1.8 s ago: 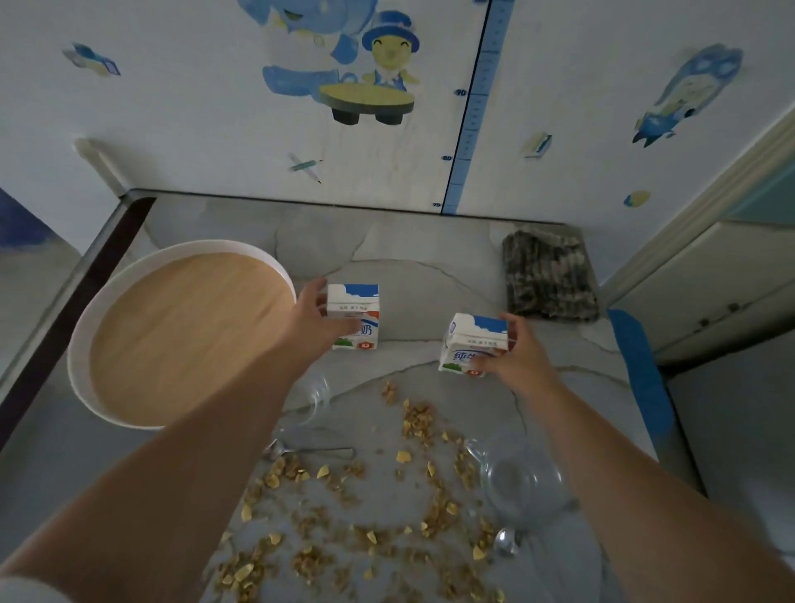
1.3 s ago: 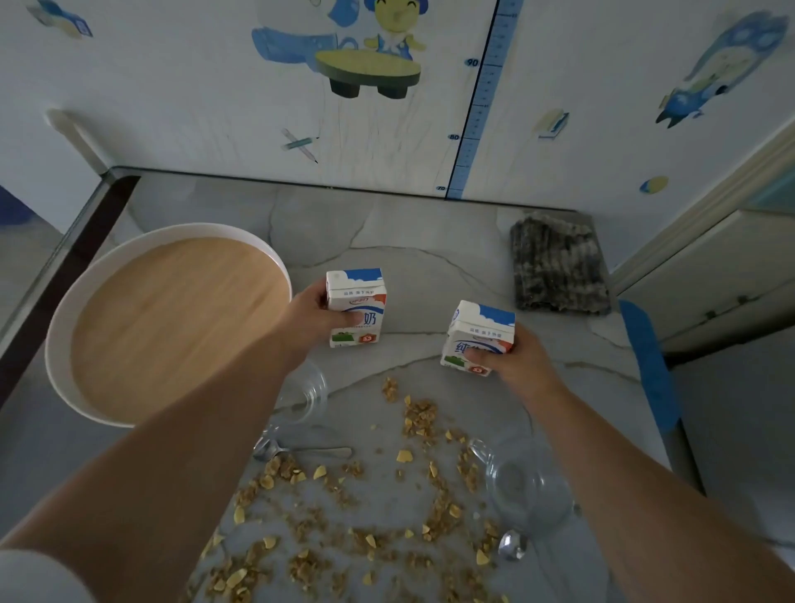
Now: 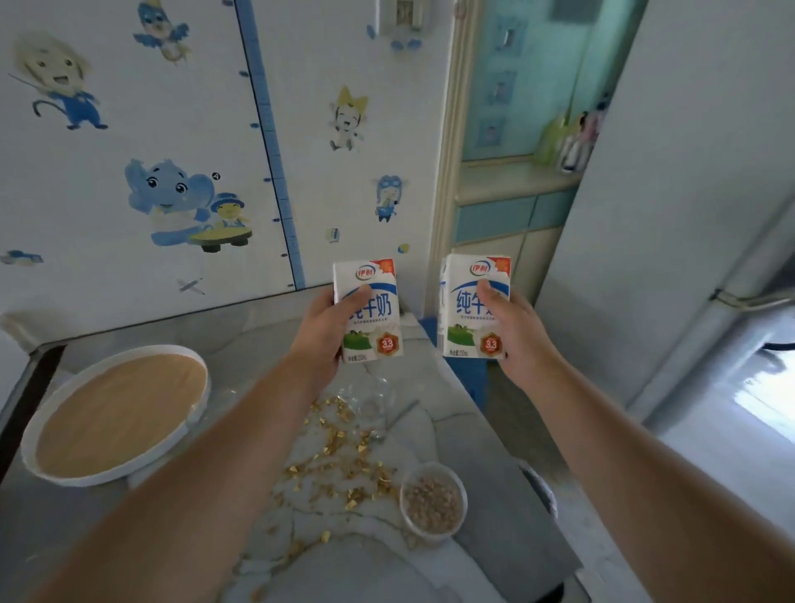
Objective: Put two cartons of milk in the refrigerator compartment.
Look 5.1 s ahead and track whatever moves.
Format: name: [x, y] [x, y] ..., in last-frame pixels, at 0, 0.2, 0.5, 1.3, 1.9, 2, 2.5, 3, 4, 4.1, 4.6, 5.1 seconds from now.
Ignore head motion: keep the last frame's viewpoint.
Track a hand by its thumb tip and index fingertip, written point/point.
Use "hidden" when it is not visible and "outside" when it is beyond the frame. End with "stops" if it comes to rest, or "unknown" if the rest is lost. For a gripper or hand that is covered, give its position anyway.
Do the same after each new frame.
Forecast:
white and blue milk carton: [369, 310] [427, 306] [566, 292] [722, 229] [755, 173] [758, 167] [774, 172] [736, 158] outside outside outside outside
white and blue milk carton: [475, 306] [546, 308] [703, 302] outside outside outside outside outside outside outside outside outside
upper refrigerator door: [773, 255] [773, 255] [773, 255] [773, 255] [773, 255] [773, 255] [773, 255] outside outside outside outside outside
left hand: [371, 292]/[369, 285] [433, 287]/[427, 279] [582, 274]/[574, 270] [744, 213]/[738, 209] [777, 154]/[773, 151] [780, 147]/[775, 146] outside/[785, 158] [793, 161]/[758, 163] outside outside outside outside
right hand: [473, 285]/[468, 285] [545, 285]/[535, 286] [697, 280]/[683, 279] outside outside outside outside outside outside outside outside outside

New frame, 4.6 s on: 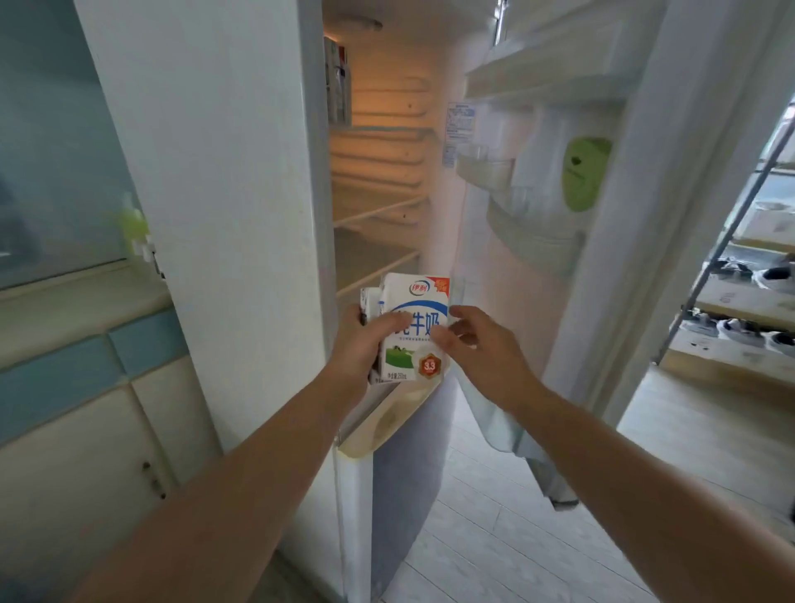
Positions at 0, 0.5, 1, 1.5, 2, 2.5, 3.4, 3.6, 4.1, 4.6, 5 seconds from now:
white and blue milk carton: [370, 307] [380, 259] [348, 192] [328, 185] [311, 182] stops
white and blue milk carton: [414, 327] [429, 250] [409, 177] [371, 181] [351, 180] stops
upper refrigerator door: [584, 224] [584, 224] [584, 224] [584, 224] [584, 224] [584, 224] [584, 224] [584, 224] [663, 217] [672, 232] [536, 227]
left hand: [419, 321]/[407, 304] [390, 221]/[396, 230] [337, 161]/[329, 168] [320, 158]/[309, 166] [302, 158]/[293, 165] [304, 174]/[269, 158] [438, 240]/[418, 227] [514, 270]/[501, 259] [641, 287]/[624, 274] [584, 308]/[573, 299] [423, 355]/[416, 348]
right hand: [431, 327]/[438, 319] [419, 258]/[416, 246] [404, 179]/[391, 178] [365, 187]/[357, 178] [349, 187]/[341, 180] [358, 186]/[356, 173] [490, 237]/[489, 222] [566, 281]/[569, 264] [743, 333]/[788, 322] [667, 361]/[704, 344] [503, 368]/[532, 330]

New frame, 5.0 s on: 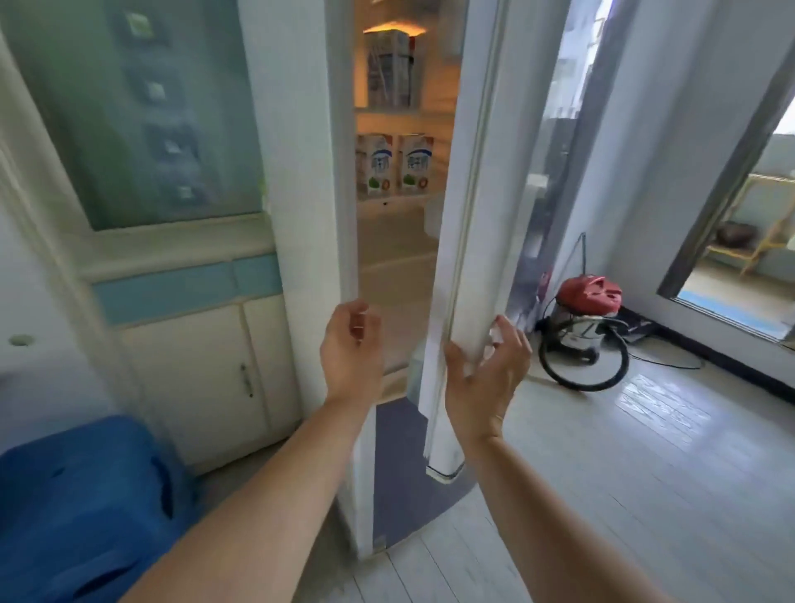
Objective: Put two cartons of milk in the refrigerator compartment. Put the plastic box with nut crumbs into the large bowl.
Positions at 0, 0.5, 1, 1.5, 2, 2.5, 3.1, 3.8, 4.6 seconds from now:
upper refrigerator door: [503, 211] [440, 186] [400, 197] [400, 197] hidden hidden hidden hidden hidden
left hand: [367, 308]/[368, 303] [243, 296]/[240, 286] [168, 306]/[162, 295] outside unknown
right hand: [450, 344]/[496, 318] [354, 310]/[364, 273] [264, 304]/[268, 276] [60, 388]/[50, 354] outside outside outside outside outside

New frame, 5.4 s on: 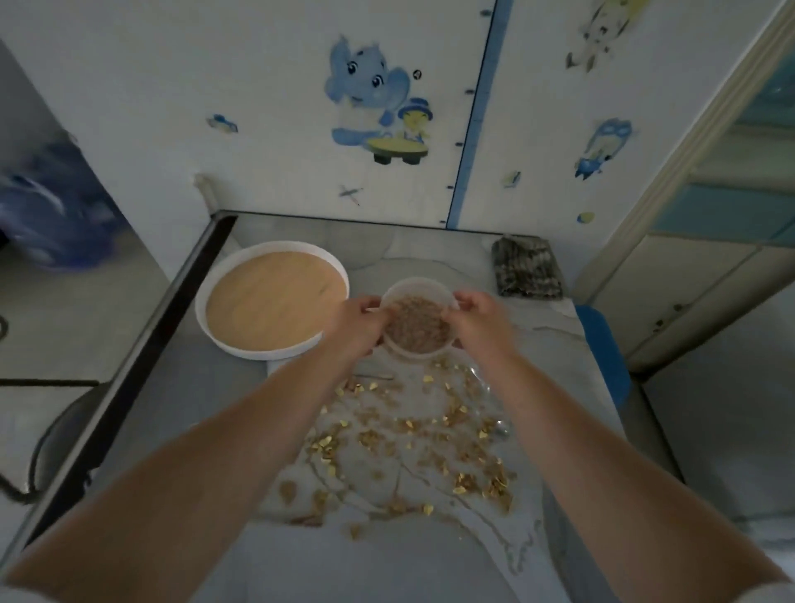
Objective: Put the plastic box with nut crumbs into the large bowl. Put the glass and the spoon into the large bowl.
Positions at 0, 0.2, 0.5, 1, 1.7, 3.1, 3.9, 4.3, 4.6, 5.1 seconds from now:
round plastic box of nut crumbs: [417, 321] [337, 290] [267, 287] [260, 285] [259, 259] stops
small glass cup with handle: [346, 336] [346, 336] [346, 336] [346, 336] [346, 336] [346, 336] [346, 336] [350, 330] [344, 327] [325, 301]
small metal spoon: [373, 377] [373, 377] [373, 377] [373, 377] [373, 377] [373, 377] [360, 374] [367, 371] [388, 349] [327, 303]
left hand: [393, 302]/[390, 305] [311, 271]/[311, 269] [246, 272]/[237, 281] [236, 279]/[239, 279] [234, 253]/[231, 261] [323, 356]/[317, 350] [336, 350]/[338, 364] [336, 340]/[332, 354] [324, 338]/[320, 346] [292, 316]/[282, 314]
right hand: [438, 307]/[446, 296] [357, 280]/[361, 272] [283, 281]/[293, 273] [273, 279]/[285, 275] [271, 252]/[288, 248] [385, 366]/[385, 368] [379, 372]/[382, 364] [394, 367]/[394, 369] [416, 344]/[412, 345] [356, 295]/[352, 295]

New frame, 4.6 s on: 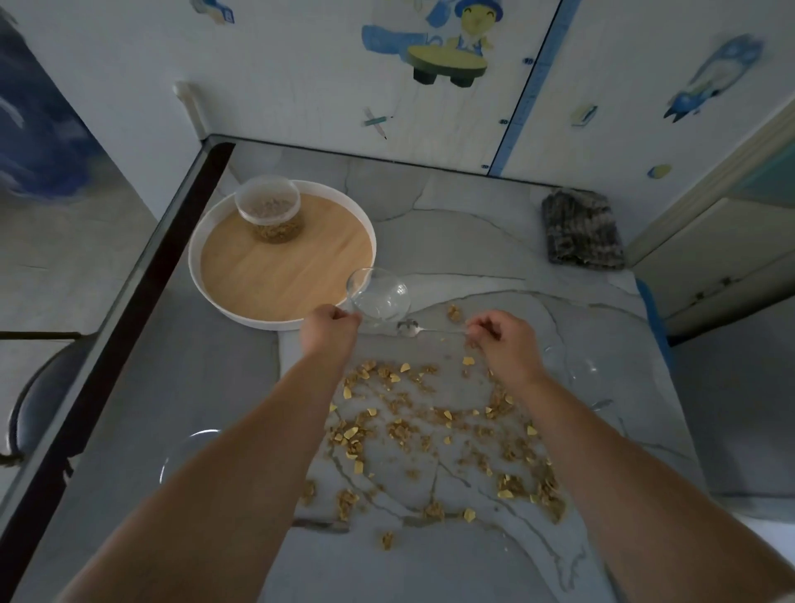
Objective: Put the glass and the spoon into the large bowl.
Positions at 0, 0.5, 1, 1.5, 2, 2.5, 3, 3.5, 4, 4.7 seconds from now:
small glass cup with handle: [378, 297] [357, 266] [280, 259] [239, 251] [234, 245] [231, 246] stops
small glass cup with handle: [571, 367] [571, 367] [571, 367] [571, 367] [571, 367] [571, 367] [571, 367] [571, 367] [559, 372] [550, 360]
small metal spoon: [434, 329] [367, 273] [298, 258] [256, 254] [253, 246] stops
small metal spoon: [600, 405] [600, 405] [600, 405] [600, 405] [600, 405] [600, 405] [600, 405] [600, 405] [583, 416] [589, 382]
left hand: [356, 312]/[352, 324] [320, 286]/[309, 285] [243, 283]/[232, 283] [199, 265]/[201, 270] [201, 256]/[197, 252] [235, 213]/[241, 208] [448, 336]/[451, 340] [509, 351]/[507, 335] [531, 358]/[530, 357] [509, 353]/[516, 354]
right hand: [470, 327]/[466, 329] [405, 264]/[400, 265] [301, 252]/[329, 232] [262, 241]/[276, 234] [261, 237]/[267, 230] [335, 256]/[335, 247] [551, 355]/[547, 345] [609, 415]/[593, 391] [592, 416]/[595, 414] [597, 378]/[607, 387]

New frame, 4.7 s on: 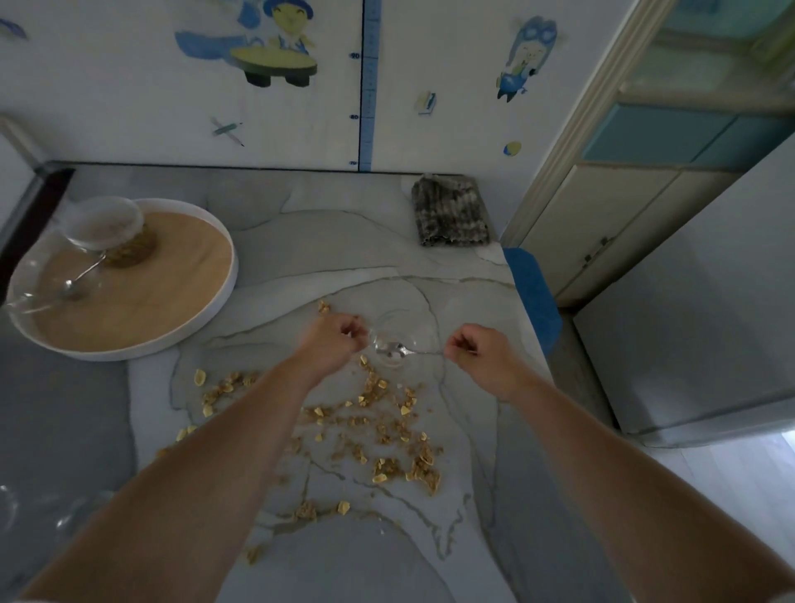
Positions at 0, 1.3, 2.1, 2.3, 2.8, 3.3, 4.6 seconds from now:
small glass cup with handle: [401, 338] [150, 284] [188, 250] [189, 245] stops
small metal spoon: [416, 352] [163, 270] [197, 237] [199, 233] [195, 226] stops
left hand: [365, 339]/[367, 339] [112, 305]/[98, 300] [157, 273]/[160, 270] [151, 262]/[160, 265] [173, 274]/[171, 271] [105, 287]/[104, 276] [40, 559]/[18, 484]
right hand: [445, 348]/[450, 354] [173, 270]/[163, 271] [192, 233]/[186, 246] [199, 222]/[210, 246] [207, 206]/[195, 230] [199, 247]/[193, 268] [169, 547]/[172, 533]

